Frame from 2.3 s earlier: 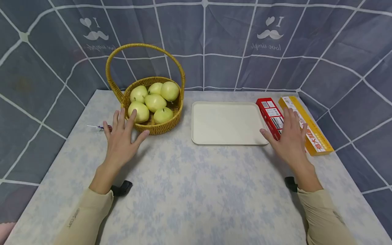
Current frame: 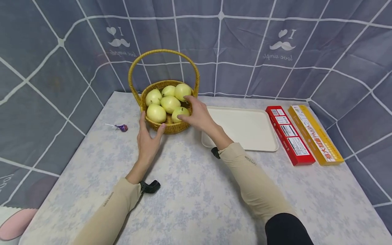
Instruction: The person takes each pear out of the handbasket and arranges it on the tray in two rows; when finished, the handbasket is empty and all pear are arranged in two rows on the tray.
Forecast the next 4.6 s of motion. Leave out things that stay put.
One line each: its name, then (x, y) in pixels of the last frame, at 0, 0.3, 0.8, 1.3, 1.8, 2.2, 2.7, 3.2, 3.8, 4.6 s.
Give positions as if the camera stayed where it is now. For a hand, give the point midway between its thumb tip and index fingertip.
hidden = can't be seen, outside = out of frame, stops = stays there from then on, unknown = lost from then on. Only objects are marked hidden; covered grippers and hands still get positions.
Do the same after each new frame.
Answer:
yellow-green pear: (180, 114) (179, 115) (177, 115) (174, 111) (182, 109) (194, 112) (211, 115) (212, 113) (212, 111) (217, 112)
right hand: (179, 106) (176, 110) (174, 115) (171, 110) (178, 108) (190, 109) (209, 111) (213, 109) stops

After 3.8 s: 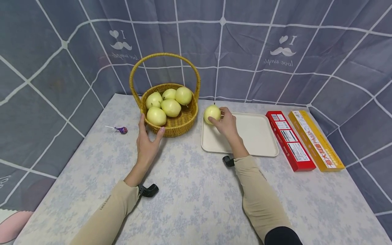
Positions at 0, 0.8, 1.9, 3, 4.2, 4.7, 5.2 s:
yellow-green pear: (184, 96) (184, 96) (184, 96) (180, 95) (178, 96) (180, 99) (201, 102)
right hand: (213, 113) (216, 113) (207, 104) (175, 92) (175, 95) (178, 97) (200, 100)

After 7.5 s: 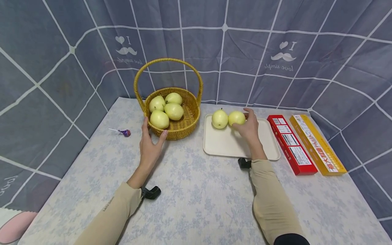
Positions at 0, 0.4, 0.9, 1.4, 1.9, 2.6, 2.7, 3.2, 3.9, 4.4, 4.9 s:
yellow-green pear: (174, 111) (174, 111) (174, 111) (174, 111) (174, 111) (173, 111) (173, 111) (171, 110) (179, 103) (206, 104) (240, 105)
right hand: (237, 117) (234, 117) (238, 117) (238, 109) (202, 106) (174, 104) (171, 104) (169, 109) (177, 102) (203, 102) (238, 103)

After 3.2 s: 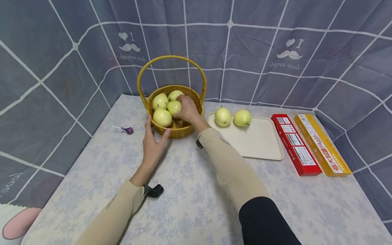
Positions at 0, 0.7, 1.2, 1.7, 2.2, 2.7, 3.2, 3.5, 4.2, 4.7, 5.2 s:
yellow-green pear: (175, 108) (183, 101) (210, 103) (245, 104) (266, 114) (265, 118) (265, 119) stops
right hand: (172, 107) (180, 100) (207, 101) (243, 102) (263, 112) (263, 116) (262, 118) (263, 117) (265, 114) (265, 108) (228, 102)

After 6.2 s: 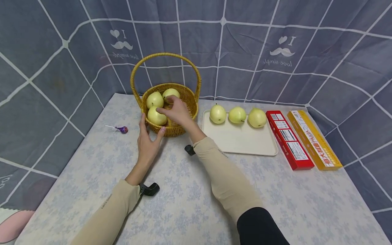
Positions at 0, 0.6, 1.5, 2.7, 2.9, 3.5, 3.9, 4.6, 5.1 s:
yellow-green pear: (157, 116) (156, 115) (169, 107) (209, 135) stops
right hand: (159, 104) (152, 114) (166, 105) (206, 133) (208, 135) (212, 116) (192, 102) (161, 100) (156, 98)

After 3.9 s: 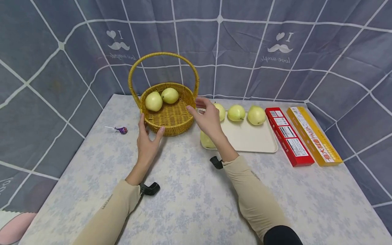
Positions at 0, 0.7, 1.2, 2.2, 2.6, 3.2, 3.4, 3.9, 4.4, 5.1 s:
yellow-green pear: (154, 101) (154, 101) (154, 101) (153, 109) (154, 106) (172, 108) (181, 109) (205, 112) (227, 120) (234, 138)
right hand: (190, 102) (159, 100) (155, 98) (149, 103) (150, 101) (167, 103) (176, 105) (200, 109) (224, 117) (232, 136)

